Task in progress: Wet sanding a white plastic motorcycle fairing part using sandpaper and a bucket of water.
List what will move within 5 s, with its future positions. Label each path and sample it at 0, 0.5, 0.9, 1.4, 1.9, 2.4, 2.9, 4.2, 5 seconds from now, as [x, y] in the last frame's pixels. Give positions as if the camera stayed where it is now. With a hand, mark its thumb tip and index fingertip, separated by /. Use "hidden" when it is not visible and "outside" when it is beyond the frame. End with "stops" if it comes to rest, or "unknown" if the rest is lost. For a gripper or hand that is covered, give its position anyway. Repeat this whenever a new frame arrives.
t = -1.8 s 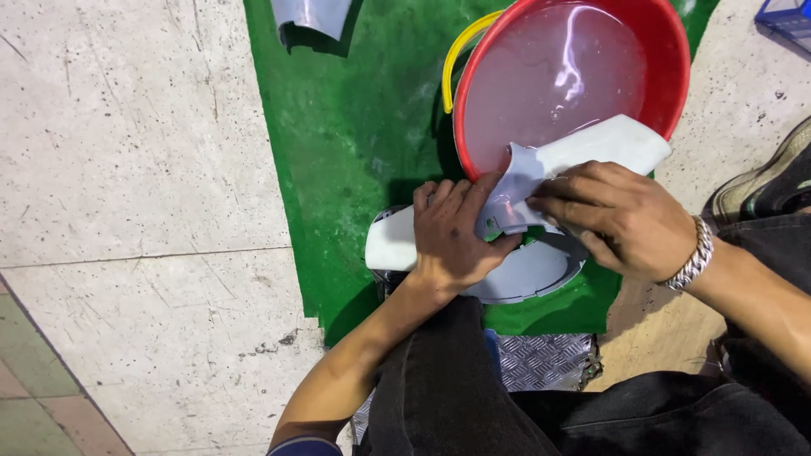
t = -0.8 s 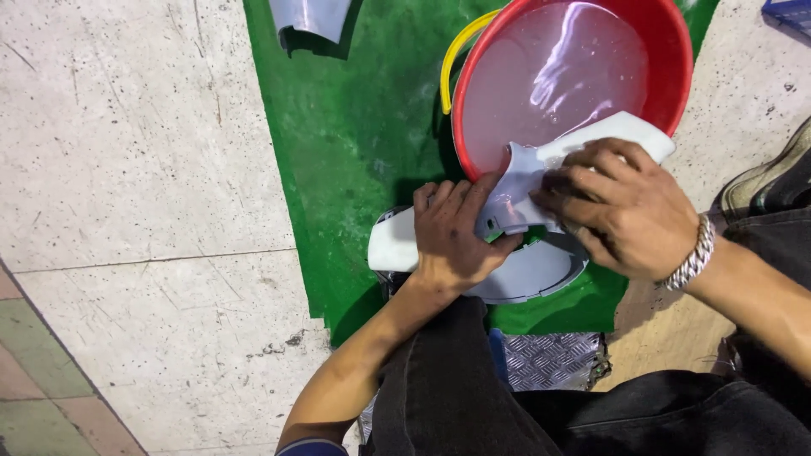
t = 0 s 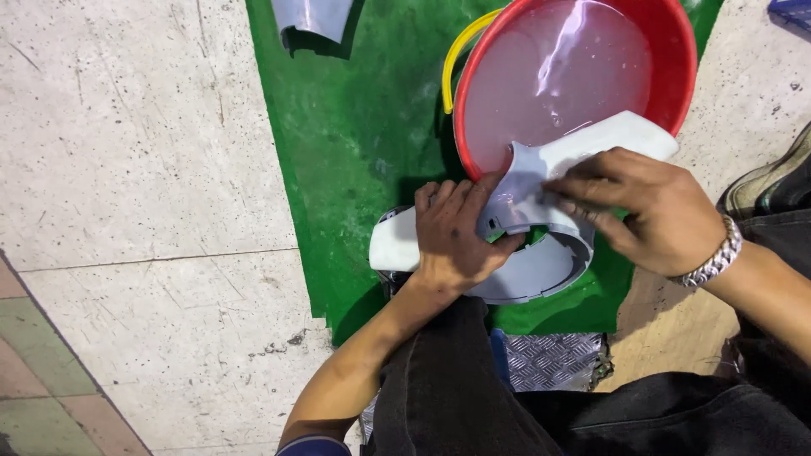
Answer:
small dark sandpaper piece: [565, 196] [549, 179] [547, 173] [531, 192] [528, 200] [542, 184] [547, 182] [542, 209] [543, 226]
right hand: [581, 210]/[560, 187] [570, 208]/[563, 187] [559, 205]/[539, 182] [547, 234]/[535, 206] [550, 233]/[529, 207] [566, 217]/[550, 198] [570, 214]/[551, 190] [576, 230]/[584, 247] [580, 264]/[555, 236]

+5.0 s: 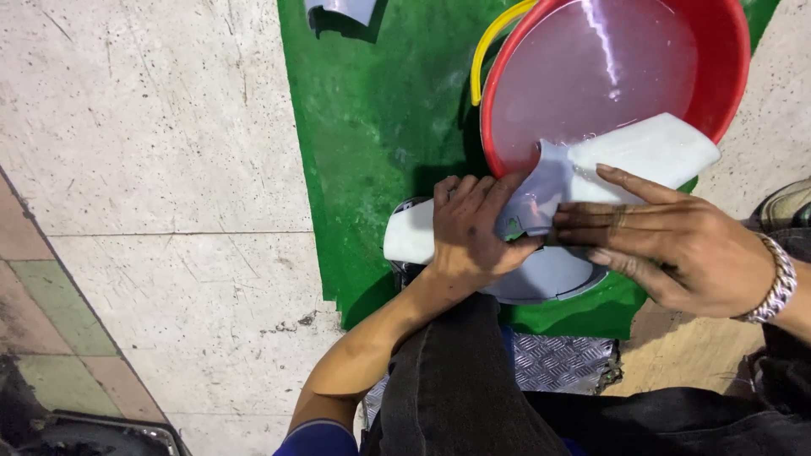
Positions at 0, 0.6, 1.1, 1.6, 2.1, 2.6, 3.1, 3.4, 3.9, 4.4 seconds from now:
small dark sandpaper piece: [565, 228] [566, 225] [573, 192] [579, 184] [574, 220] [574, 202] [579, 184] [587, 169] [595, 93] [563, 189]
right hand: [602, 270]/[577, 240] [606, 267]/[575, 228] [596, 224]/[576, 214] [601, 216]/[574, 201] [610, 258]/[582, 233] [597, 234]/[572, 213] [601, 212]/[570, 183] [605, 190]/[582, 172] [580, 106]/[574, 73] [584, 220]/[553, 203]

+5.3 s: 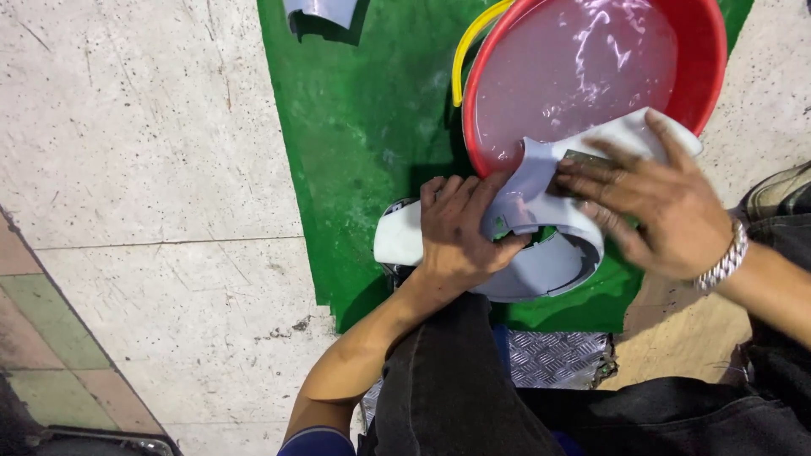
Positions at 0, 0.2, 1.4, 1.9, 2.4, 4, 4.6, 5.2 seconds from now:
white and grey plastic fairing: [530, 205] [529, 206] [531, 203] [531, 206] [531, 207] [505, 191] [603, 135] [545, 193]
small dark sandpaper piece: [573, 174] [548, 217] [570, 173] [554, 209] [551, 207] hidden hidden [710, 130]
left hand: [535, 228]/[504, 174] [534, 239]/[507, 162] [534, 228]/[506, 171] [537, 234]/[503, 174] [538, 232]/[507, 175] [543, 210]/[538, 128] [659, 112]/[621, 31] [524, 221]/[494, 143]
right hand: [582, 215]/[565, 186] [577, 249]/[556, 231] [581, 203]/[563, 179] [579, 222]/[563, 217] [569, 245]/[541, 215] unknown

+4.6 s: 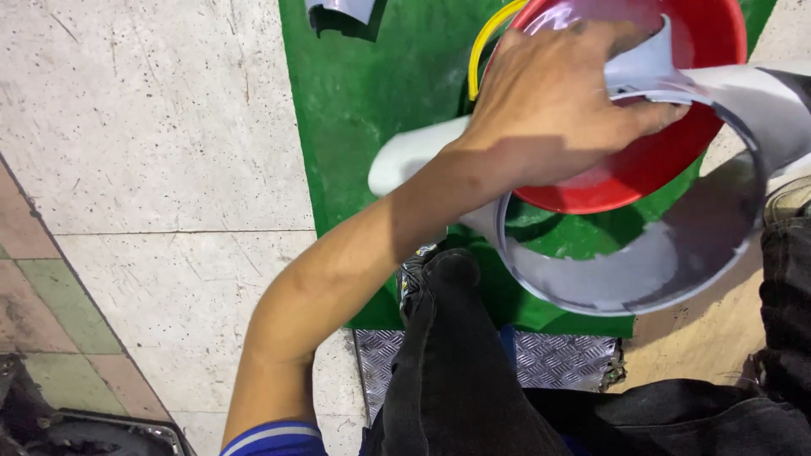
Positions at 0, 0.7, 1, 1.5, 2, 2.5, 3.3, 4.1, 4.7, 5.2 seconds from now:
white and grey plastic fairing: [621, 133] [560, 190] [551, 208] [535, 216] [509, 227] [544, 211] [545, 202] stops
small dark sandpaper piece: hidden [732, 128] [737, 130] [736, 138] [718, 137] [670, 125] [584, 169] [536, 219] [535, 224] [551, 218]
left hand: [680, 109]/[644, 29] [538, 217]/[511, 139] [528, 240]/[508, 152] [504, 245]/[488, 172] [502, 250]/[497, 181] [541, 233]/[516, 166] [539, 219]/[528, 159] [533, 213]/[530, 158] [532, 217]/[531, 158] [539, 218]/[531, 159]

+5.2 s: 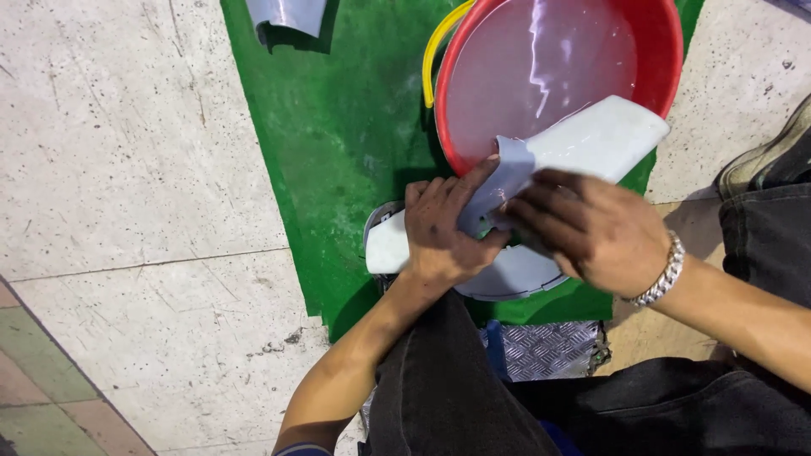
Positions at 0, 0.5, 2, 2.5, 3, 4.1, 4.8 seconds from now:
small dark sandpaper piece: [517, 218] [521, 208] [521, 211] [505, 229] [509, 219] [511, 212] [496, 233]
left hand: [506, 218]/[491, 161] [507, 218]/[490, 160] [492, 227]/[487, 165] [492, 226]/[487, 167] [494, 226]/[486, 169] [493, 226]/[484, 168] [487, 230]/[485, 168]
right hand: [525, 234]/[504, 208] [532, 237]/[514, 200] [522, 234]/[511, 204] [516, 250]/[495, 218] [528, 250]/[503, 209] [508, 238]/[491, 221] [501, 244]/[481, 232]

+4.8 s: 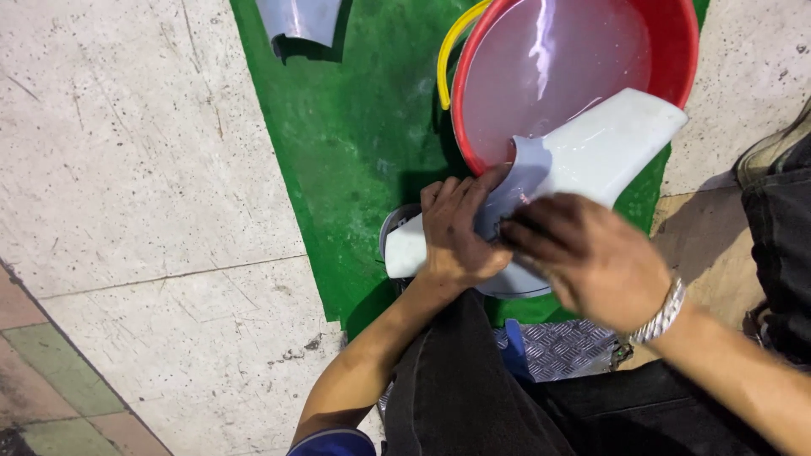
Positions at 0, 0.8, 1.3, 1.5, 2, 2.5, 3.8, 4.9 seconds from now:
small dark sandpaper piece: [520, 231] [531, 222] [520, 208] [518, 206] [538, 201] [534, 205] [537, 202] [544, 205]
left hand: [509, 228]/[504, 167] [526, 223]/[502, 170] [511, 227]/[503, 169] [508, 226]/[504, 169] [514, 228]/[503, 169] stops
right hand: [525, 241]/[505, 230] [569, 253]/[544, 214] [531, 236]/[514, 201] [533, 247]/[509, 219] [562, 244]/[527, 214] [528, 244]/[513, 211] [543, 235]/[517, 202] [545, 228]/[522, 187]

